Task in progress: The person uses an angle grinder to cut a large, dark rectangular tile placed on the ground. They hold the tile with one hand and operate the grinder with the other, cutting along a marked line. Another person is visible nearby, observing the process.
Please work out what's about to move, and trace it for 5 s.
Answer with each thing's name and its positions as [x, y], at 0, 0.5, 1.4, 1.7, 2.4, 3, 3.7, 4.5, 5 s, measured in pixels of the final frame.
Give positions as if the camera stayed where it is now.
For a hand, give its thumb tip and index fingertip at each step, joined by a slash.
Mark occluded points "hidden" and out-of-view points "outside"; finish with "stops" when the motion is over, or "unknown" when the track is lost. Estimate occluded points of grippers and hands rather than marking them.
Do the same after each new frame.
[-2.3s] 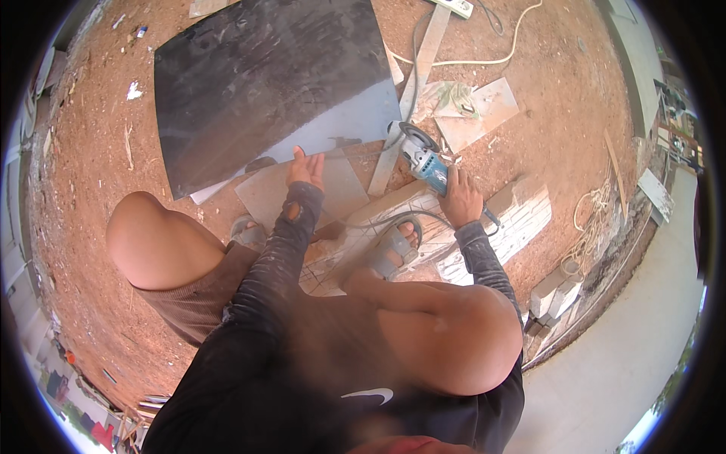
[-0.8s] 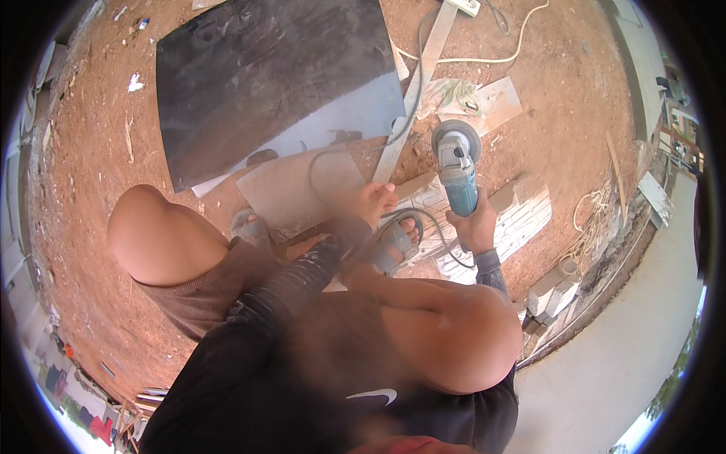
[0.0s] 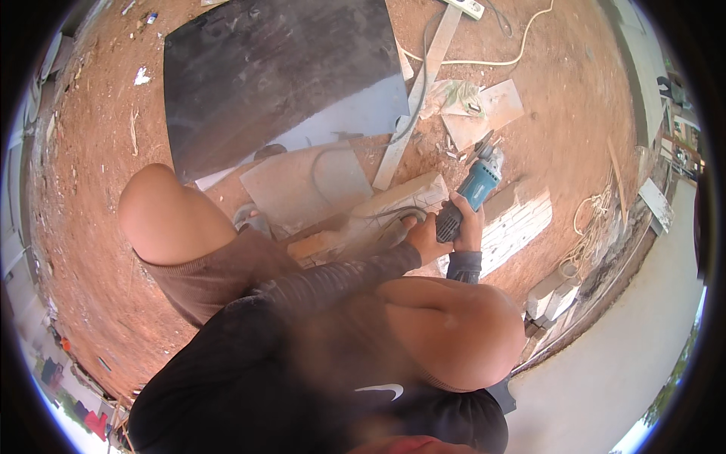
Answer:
teal angle grinder: [475, 187] [440, 185] [433, 175] [433, 173] [434, 171] [435, 171] [437, 171] stops
left hand: [452, 250]/[434, 224] [305, 134]/[314, 142] stops
right hand: [455, 199]/[458, 193] [436, 211]/[435, 195] [431, 201]/[428, 183] [432, 199]/[430, 185] [433, 198]/[432, 184] [435, 198]/[433, 183] [439, 198]/[435, 182] [443, 198]/[438, 181] [448, 195]/[442, 181]

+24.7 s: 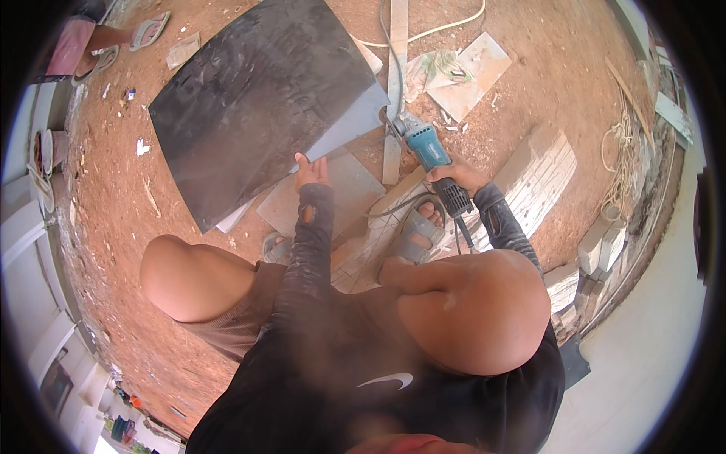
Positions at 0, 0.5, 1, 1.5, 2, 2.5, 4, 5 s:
teal angle grinder: [429, 151] [429, 151] [440, 147] [443, 144] [444, 140] [453, 152] [455, 140] [432, 143]
left hand: [294, 152]/[307, 157] [294, 153]/[307, 156] [295, 153]/[306, 157] [295, 153]/[307, 155] [296, 154]/[307, 156] [315, 158]/[330, 162] [467, 166]/[453, 162] [336, 140]/[340, 142]
right hand: [429, 175]/[426, 164] [434, 177]/[427, 164] [449, 174]/[442, 161] [454, 171]/[446, 156] [456, 168]/[449, 155] [462, 176]/[457, 159] [473, 178]/[478, 150] [461, 159]/[454, 132]

